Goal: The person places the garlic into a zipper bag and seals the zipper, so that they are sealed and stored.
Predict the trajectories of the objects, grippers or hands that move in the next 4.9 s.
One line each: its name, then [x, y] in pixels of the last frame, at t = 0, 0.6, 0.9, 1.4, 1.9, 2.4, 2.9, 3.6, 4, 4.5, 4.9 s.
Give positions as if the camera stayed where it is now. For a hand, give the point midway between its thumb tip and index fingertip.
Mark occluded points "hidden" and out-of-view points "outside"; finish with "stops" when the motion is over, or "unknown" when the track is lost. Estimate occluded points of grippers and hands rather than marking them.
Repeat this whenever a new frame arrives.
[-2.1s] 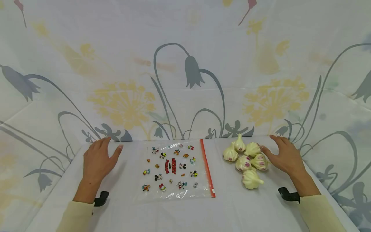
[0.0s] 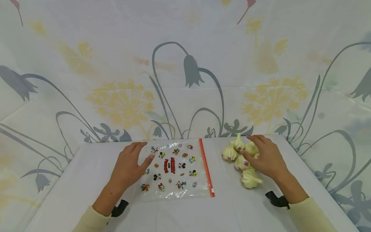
left hand: [152, 149] [161, 155] [165, 158] [175, 166] [182, 173] [190, 184] [192, 193] [188, 194] [183, 193] [178, 190] [187, 191]
right hand: [245, 145] [238, 149] [234, 151] [225, 157] [220, 163] [216, 168] [215, 175] [210, 181] [207, 179] stops

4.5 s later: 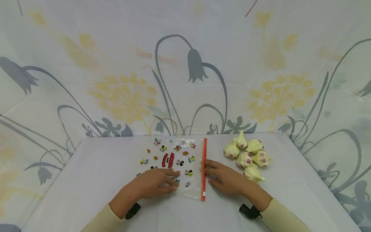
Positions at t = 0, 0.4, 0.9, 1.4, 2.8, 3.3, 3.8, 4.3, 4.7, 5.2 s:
left hand: [180, 187] [188, 187] [207, 194] [205, 189] [202, 188] stops

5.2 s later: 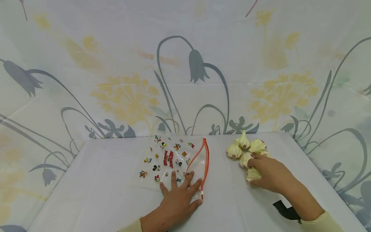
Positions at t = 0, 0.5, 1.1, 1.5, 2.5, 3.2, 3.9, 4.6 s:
garlic bulb: [254, 175] [254, 179] [247, 180] [240, 175] [222, 169] [207, 163] [201, 162] [197, 161]
right hand: [250, 177] [251, 181] [244, 181] [234, 175] [217, 169] [203, 161] [202, 160] [206, 162]

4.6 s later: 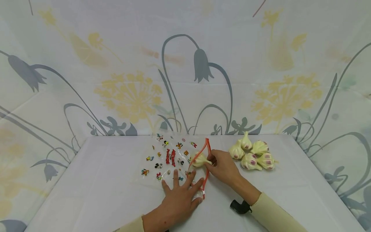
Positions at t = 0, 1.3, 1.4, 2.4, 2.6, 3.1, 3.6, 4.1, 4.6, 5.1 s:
garlic bulb: [249, 162] [249, 162] [249, 162] [249, 162] [249, 162] [249, 162] [247, 161] [247, 162] [243, 160] [231, 164]
right hand: [208, 162] [206, 164] [206, 163] [226, 158] [231, 155] [243, 156] [245, 159] [246, 161] [241, 160] [229, 163]

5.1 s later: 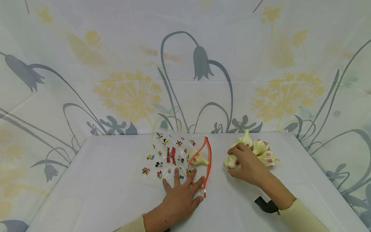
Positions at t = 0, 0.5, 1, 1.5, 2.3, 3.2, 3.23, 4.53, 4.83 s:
garlic bulb: [232, 162] [220, 165] [212, 163] [203, 161] [193, 154] [190, 152] stops
right hand: [230, 161] [218, 165] [210, 164] [205, 159] [203, 159] [207, 160] [208, 159] [232, 149] [233, 151]

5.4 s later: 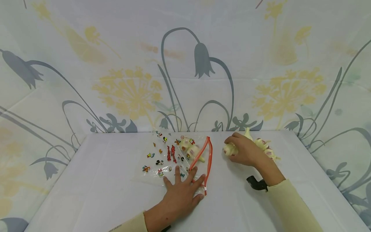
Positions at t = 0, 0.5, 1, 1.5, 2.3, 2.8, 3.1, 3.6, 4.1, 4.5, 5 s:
garlic bulb: [230, 150] [222, 151] [214, 154] [209, 155] [203, 159] [196, 158] [192, 157] [192, 154] stops
right hand: [229, 150] [219, 152] [212, 154] [210, 155] [206, 160] [203, 163] [200, 162] [200, 160] [202, 160] [209, 156] [222, 144]

